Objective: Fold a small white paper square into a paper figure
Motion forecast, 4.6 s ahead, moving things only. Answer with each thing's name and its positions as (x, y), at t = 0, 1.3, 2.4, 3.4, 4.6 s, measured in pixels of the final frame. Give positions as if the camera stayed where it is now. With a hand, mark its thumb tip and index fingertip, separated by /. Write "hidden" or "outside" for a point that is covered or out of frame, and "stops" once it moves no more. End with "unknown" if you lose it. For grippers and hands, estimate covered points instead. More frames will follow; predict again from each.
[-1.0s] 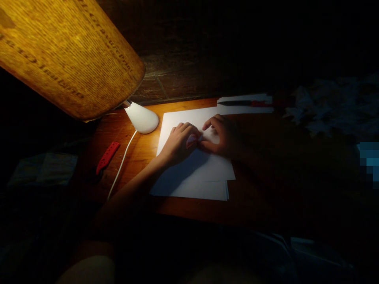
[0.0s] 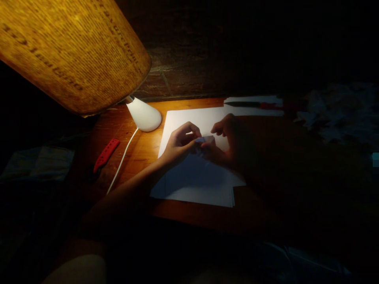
left hand: (205, 141)/(196, 138) (203, 141)/(196, 144) (199, 132)/(199, 141) (204, 145)/(198, 133) (207, 140)/(195, 147)
right hand: (200, 144)/(208, 137) (202, 143)/(202, 143) (200, 139)/(201, 138) (199, 145)/(204, 147) (203, 137)/(209, 144)

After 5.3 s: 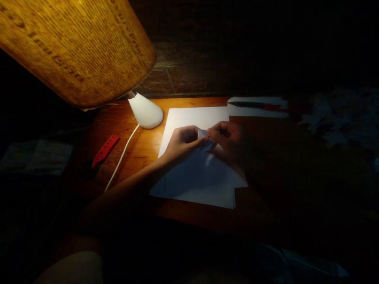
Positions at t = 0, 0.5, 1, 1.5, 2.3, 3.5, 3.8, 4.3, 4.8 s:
left hand: (217, 140)/(202, 143) (213, 141)/(194, 147) (211, 133)/(201, 140) (213, 143)/(204, 143) (207, 147)/(199, 129) (209, 138)/(196, 125) (211, 137)/(202, 137) (207, 132)/(199, 138) (211, 138)/(201, 133)
right hand: (203, 131)/(209, 138) (205, 136)/(210, 141) (208, 127)/(215, 136) (208, 135)/(212, 139) (206, 139)/(203, 131) (206, 135)/(210, 134) (205, 137)/(212, 134) (202, 137)/(208, 139) (202, 133)/(207, 137)

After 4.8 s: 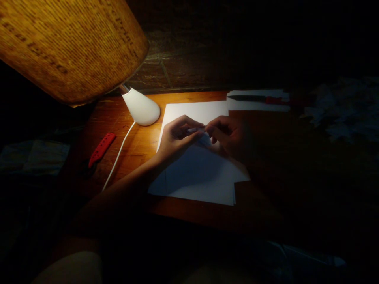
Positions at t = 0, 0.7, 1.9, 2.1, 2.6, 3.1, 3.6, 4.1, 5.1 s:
small white folded paper: (203, 135) (201, 136) (202, 140) (202, 140) (200, 134) (198, 138) (200, 140) (201, 139) (200, 142)
left hand: (209, 134)/(199, 129) (206, 134)/(195, 134) (208, 135)/(189, 130) (210, 137)/(190, 133) (204, 135)/(200, 136) (203, 136)/(199, 141) (203, 135)/(197, 141) (213, 143)/(199, 143) (204, 139)/(194, 141)
right hand: (200, 129)/(206, 133) (196, 136)/(204, 138) (196, 135)/(208, 140) (197, 135)/(207, 138) (203, 132)/(211, 136) (202, 136)/(208, 141) (200, 135)/(207, 139) (202, 130)/(211, 136) (198, 136)/(208, 139)

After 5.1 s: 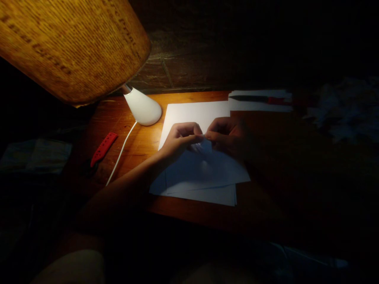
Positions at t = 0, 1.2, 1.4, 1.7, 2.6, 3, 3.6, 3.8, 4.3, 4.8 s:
small white folded paper: (202, 143) (202, 134) (200, 132) (200, 132) (201, 137) (199, 132) (199, 133) (199, 136) (205, 140) (209, 141)
left hand: (206, 139)/(195, 142) (211, 136)/(200, 139) (208, 133)/(198, 136) (209, 133)/(198, 137) (207, 135)/(199, 140) (209, 140)/(195, 143) (209, 139)/(196, 139) (205, 143)/(199, 129) (207, 147)/(205, 143) (206, 148)/(203, 146)
right hand: (200, 136)/(209, 139) (205, 129)/(212, 135) (201, 134)/(211, 138) (200, 136)/(212, 140) (198, 138)/(213, 142) (204, 139)/(212, 143) (204, 136)/(207, 124) (205, 139)/(207, 126) (209, 143)/(209, 138) (214, 142)/(212, 138)

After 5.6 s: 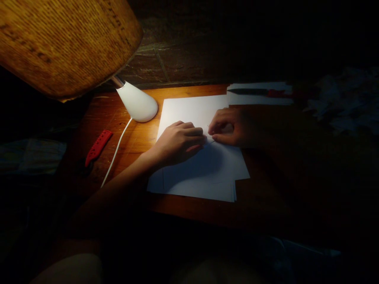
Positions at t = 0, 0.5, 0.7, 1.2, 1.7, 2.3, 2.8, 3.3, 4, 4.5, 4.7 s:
left hand: (201, 145)/(204, 144) (200, 145)/(203, 145) (193, 143)/(203, 145) (188, 142)/(203, 143) (189, 142)/(203, 144) stops
right hand: (212, 138)/(211, 137) (215, 138)/(209, 136) (215, 138)/(209, 136) (213, 136)/(214, 137) (210, 133)/(215, 135) (209, 130)/(213, 131) (208, 129)/(212, 130) (209, 129)/(212, 131) (205, 133)/(212, 133) (205, 131)/(213, 133) (212, 133)/(213, 134)

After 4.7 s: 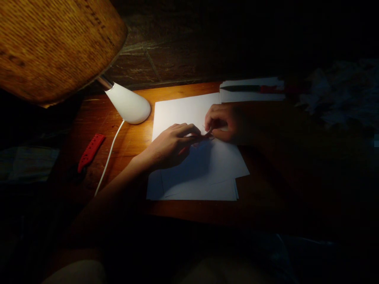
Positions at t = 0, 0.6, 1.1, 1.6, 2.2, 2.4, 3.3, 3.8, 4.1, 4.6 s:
left hand: (186, 144)/(206, 142) (187, 144)/(205, 142) (186, 144)/(200, 145) (186, 145)/(200, 147) (185, 151)/(205, 148) stops
right hand: (206, 132)/(208, 133) (207, 133)/(207, 133) (206, 132)/(206, 133) (204, 131)/(205, 132) (204, 131)/(207, 132) (203, 131)/(207, 133) (201, 129)/(208, 131) (202, 128)/(209, 131) (202, 129)/(208, 131) (202, 130)/(207, 122)

